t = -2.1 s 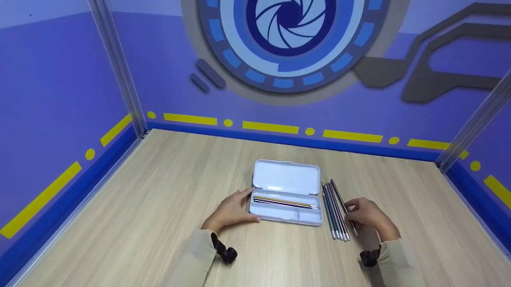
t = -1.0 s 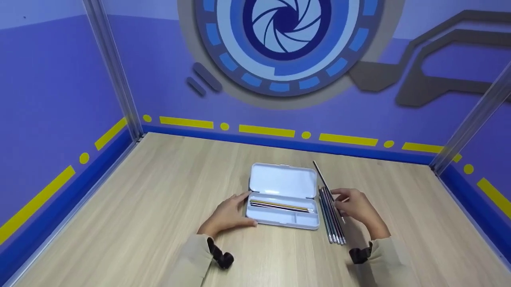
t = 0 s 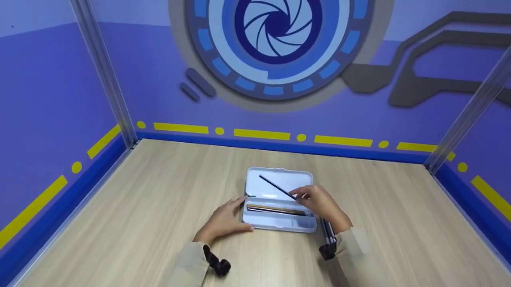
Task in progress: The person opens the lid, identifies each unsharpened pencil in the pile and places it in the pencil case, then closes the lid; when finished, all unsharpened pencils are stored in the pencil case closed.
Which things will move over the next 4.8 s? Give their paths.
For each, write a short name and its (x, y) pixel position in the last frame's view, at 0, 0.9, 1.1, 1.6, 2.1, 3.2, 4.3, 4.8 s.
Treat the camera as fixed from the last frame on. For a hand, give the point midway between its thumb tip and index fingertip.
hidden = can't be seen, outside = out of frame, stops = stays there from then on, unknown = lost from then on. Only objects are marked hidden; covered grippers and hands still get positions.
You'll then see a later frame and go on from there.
dark striped unsharpened pencil: (286, 193) (279, 201) (278, 202) (277, 207) stops
right hand: (297, 201) (292, 207) (290, 207) (291, 210) (291, 210) (321, 207) (336, 221) (337, 219)

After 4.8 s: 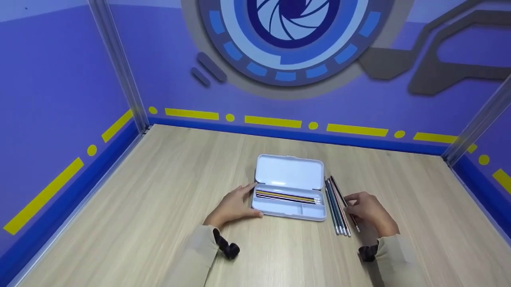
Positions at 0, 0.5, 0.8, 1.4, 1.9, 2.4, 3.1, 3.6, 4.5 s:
dark blue striped unsharpened pencil: (345, 204) (344, 198) (333, 186) (305, 180) (293, 183) (291, 187) (288, 192) stops
right hand: (347, 208) (346, 203) (338, 192) (312, 186) (300, 189) (299, 192) (306, 192) (320, 193) (343, 204)

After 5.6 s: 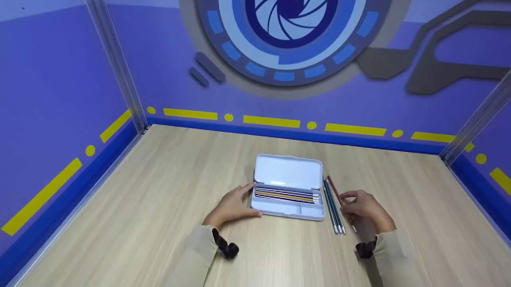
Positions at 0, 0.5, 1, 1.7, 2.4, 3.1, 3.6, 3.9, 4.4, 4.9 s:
red striped unsharpened pencil: (342, 204) (344, 202) (341, 192) (322, 176) (292, 181) (285, 190) (285, 200) stops
right hand: (343, 207) (344, 203) (342, 195) (326, 182) (299, 187) (297, 197) (297, 198) (298, 193) (303, 179) (301, 167)

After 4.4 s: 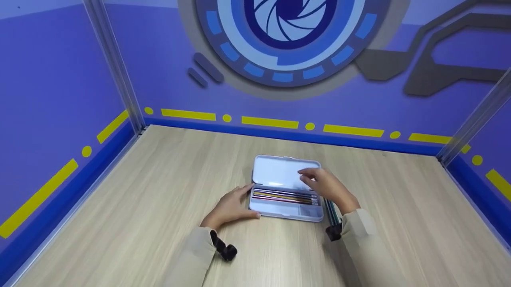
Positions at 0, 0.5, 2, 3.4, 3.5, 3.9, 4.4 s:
white hinged pencil case: (286, 189) (287, 190) (288, 190) (287, 199) stops
right hand: (301, 180) (299, 168) (295, 168) (295, 202) (295, 204) (293, 210) (294, 212)

